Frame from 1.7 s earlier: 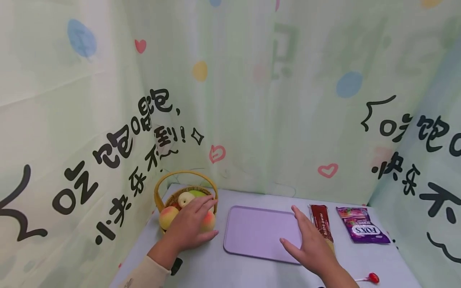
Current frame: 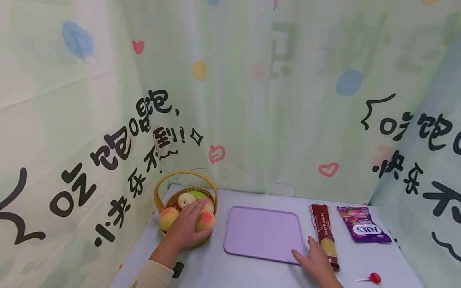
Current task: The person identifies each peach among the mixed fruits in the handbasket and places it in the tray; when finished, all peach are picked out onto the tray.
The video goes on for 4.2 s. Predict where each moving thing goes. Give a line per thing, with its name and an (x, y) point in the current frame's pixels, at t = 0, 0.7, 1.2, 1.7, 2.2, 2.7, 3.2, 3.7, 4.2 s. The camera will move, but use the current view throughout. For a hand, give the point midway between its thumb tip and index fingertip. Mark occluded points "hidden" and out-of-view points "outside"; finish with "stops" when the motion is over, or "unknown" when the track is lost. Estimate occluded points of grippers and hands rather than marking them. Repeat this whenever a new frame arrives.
yellow peach with red blush: (205, 221) (205, 221) (205, 221) (208, 220) (208, 220) (208, 220) (207, 220) (208, 220) (214, 219)
left hand: (217, 213) (217, 217) (217, 218) (219, 217) (221, 217) (220, 219) (219, 219) (220, 219) (226, 217)
right hand: (304, 240) (301, 250) (300, 254) (300, 253) stops

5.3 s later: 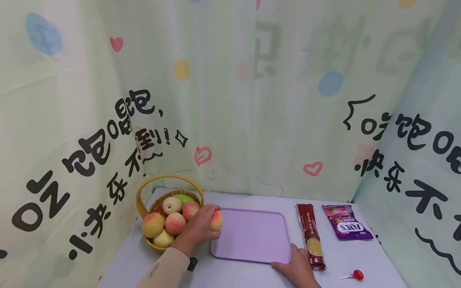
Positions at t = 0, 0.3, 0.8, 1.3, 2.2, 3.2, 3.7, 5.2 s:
yellow peach with red blush: (214, 220) (217, 217) (222, 216) (225, 217) (226, 216) (223, 216) (223, 215) (220, 216)
left hand: (227, 218) (231, 215) (234, 214) (237, 215) (237, 214) (235, 212) (237, 209) (239, 210)

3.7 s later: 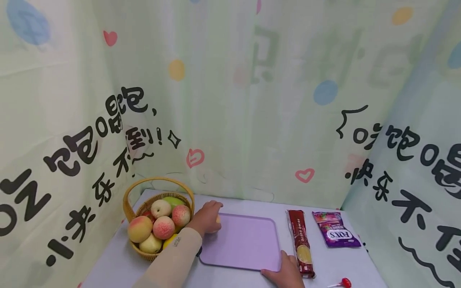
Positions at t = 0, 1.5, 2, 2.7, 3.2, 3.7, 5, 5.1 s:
left hand: (228, 213) (230, 215) (213, 211) (191, 210) (179, 211) (169, 215) (160, 220) (159, 220)

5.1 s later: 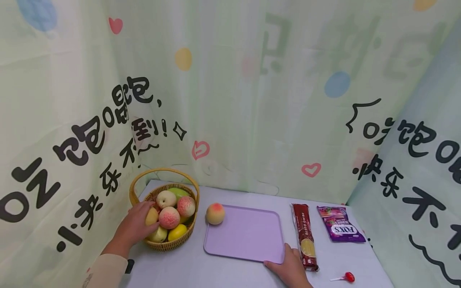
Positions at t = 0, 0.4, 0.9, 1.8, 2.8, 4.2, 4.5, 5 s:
yellow peach with red blush: (147, 216) (148, 217) (148, 217) (148, 214) (162, 213) (185, 220) (187, 221) (194, 221)
left hand: (165, 211) (164, 213) (164, 213) (162, 210) (178, 210) (200, 216) (201, 217) (208, 217)

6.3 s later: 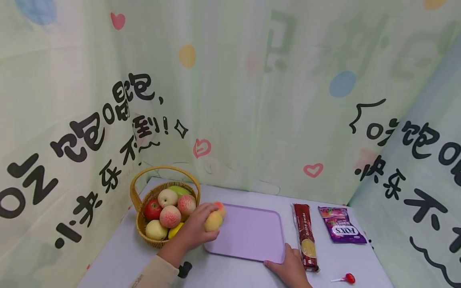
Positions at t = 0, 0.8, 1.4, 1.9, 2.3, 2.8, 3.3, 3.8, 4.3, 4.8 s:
yellow peach with red blush: (212, 222) (219, 222) (224, 220) (228, 218) (229, 218) (232, 221) stops
left hand: (226, 217) (234, 219) (237, 217) (241, 215) (243, 215) (246, 219) stops

